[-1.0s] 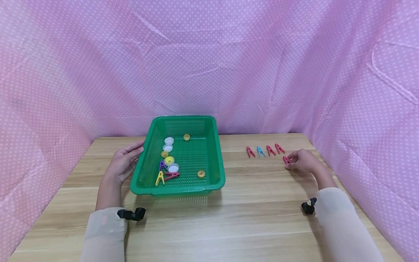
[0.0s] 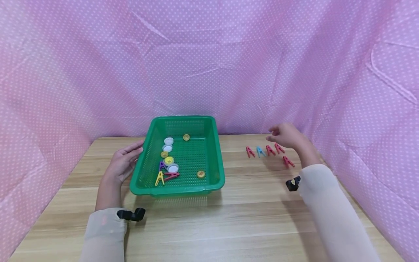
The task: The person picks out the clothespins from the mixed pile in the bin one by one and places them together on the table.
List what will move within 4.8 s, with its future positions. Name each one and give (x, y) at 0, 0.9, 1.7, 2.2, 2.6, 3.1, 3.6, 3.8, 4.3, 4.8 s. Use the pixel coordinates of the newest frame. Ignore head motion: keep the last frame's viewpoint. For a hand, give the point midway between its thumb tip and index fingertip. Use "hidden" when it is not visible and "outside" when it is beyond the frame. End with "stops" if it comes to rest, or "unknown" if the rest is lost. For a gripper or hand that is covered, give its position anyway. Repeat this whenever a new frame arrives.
right hand: (268, 135) (228, 119) (185, 118) (164, 125) (158, 135) (157, 148) (155, 161) (156, 167) (158, 177) (159, 180)

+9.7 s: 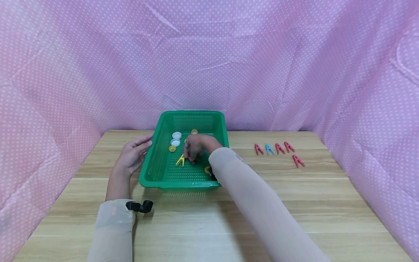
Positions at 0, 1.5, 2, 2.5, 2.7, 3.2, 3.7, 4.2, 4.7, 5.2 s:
red clothespin: (191, 159) (189, 159) (186, 156) (183, 150) (181, 146) (178, 139) (178, 128) (193, 121) (215, 121) (234, 127)
right hand: (185, 160) (188, 162) (188, 159) (181, 151) (180, 147) (177, 140) (178, 131) (193, 123) (214, 123) (233, 129)

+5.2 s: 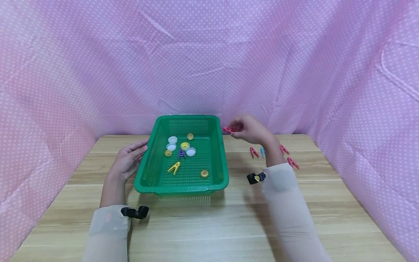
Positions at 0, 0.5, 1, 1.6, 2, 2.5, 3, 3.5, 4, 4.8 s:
red clothespin: (229, 130) (242, 138) (251, 144) (264, 146) (274, 149) (279, 155) (278, 158) (278, 159) stops
right hand: (228, 132) (242, 141) (250, 148) (264, 149) (273, 152) (279, 159) (279, 163) stops

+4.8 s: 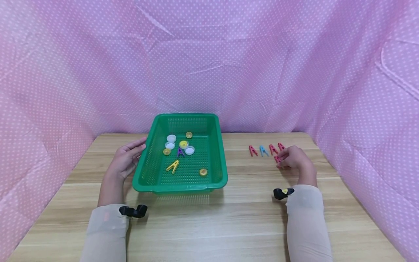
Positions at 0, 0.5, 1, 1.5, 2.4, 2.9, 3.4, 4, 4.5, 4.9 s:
right hand: (278, 163) (279, 161) (277, 155) (266, 146) (231, 139) (203, 139) (178, 154) (173, 165) (174, 169) (176, 172)

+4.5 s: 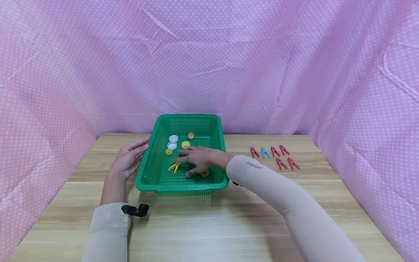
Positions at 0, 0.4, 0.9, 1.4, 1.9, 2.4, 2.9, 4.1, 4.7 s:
yellow clothespin: (175, 167) (175, 167) (180, 168) (180, 169) (180, 169) (180, 167) (181, 168) (187, 163) (188, 164)
right hand: (176, 169) (178, 171) (179, 170) (178, 174) (179, 173) (178, 172) (179, 172) (181, 164) (185, 167)

